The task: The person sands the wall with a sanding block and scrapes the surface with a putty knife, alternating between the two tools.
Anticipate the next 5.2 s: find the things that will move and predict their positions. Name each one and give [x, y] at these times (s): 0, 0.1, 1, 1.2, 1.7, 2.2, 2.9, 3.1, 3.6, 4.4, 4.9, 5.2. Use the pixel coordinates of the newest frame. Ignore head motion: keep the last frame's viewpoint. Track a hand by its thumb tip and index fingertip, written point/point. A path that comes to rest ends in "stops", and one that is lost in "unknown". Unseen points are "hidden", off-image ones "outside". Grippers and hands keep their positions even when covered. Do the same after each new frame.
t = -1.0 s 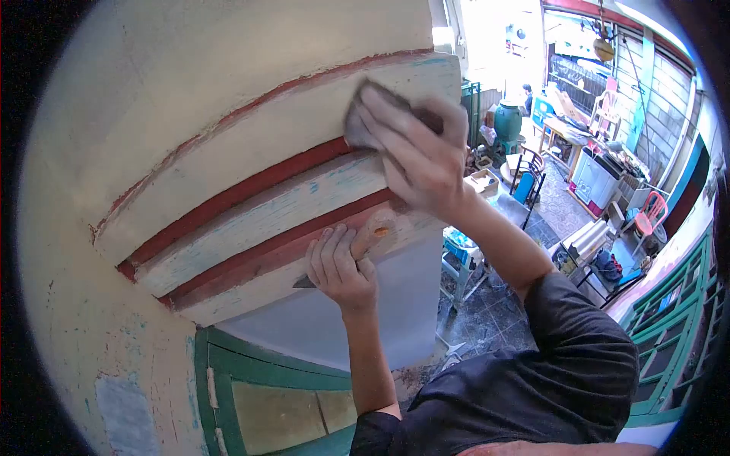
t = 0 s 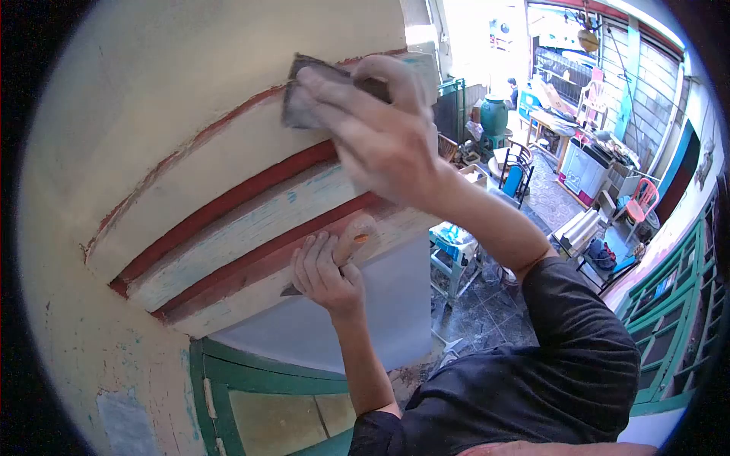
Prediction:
dark gray sanding block: [317, 91] [390, 70] [383, 89] [333, 102] [407, 102] [375, 63] [357, 71] [408, 84] [351, 81] [368, 114] [350, 118] [383, 109]
right hand: [344, 118]/[311, 104] [398, 101]/[371, 87] [391, 128]/[374, 111] [359, 137]/[345, 118] [406, 129]/[389, 109] [381, 100]/[365, 73] [377, 106]/[355, 82] [418, 105]/[399, 97] [376, 114]/[359, 105] [380, 147]/[385, 137] [369, 148]/[356, 138] [401, 138]/[383, 133]

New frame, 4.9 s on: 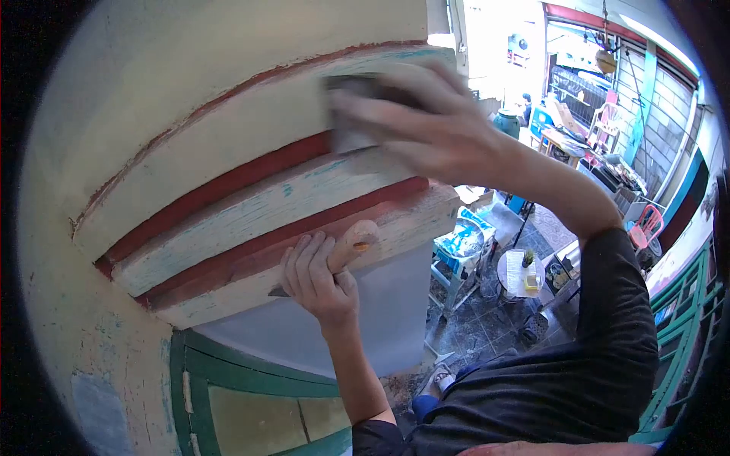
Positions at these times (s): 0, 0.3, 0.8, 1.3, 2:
dark gray sanding block: [359, 108] [396, 102] [432, 87] [415, 52] [428, 32]
right hand: [378, 144]/[364, 130] [413, 137]/[394, 128] [435, 114]/[422, 90] [424, 86]/[412, 59] [429, 77]/[425, 48]

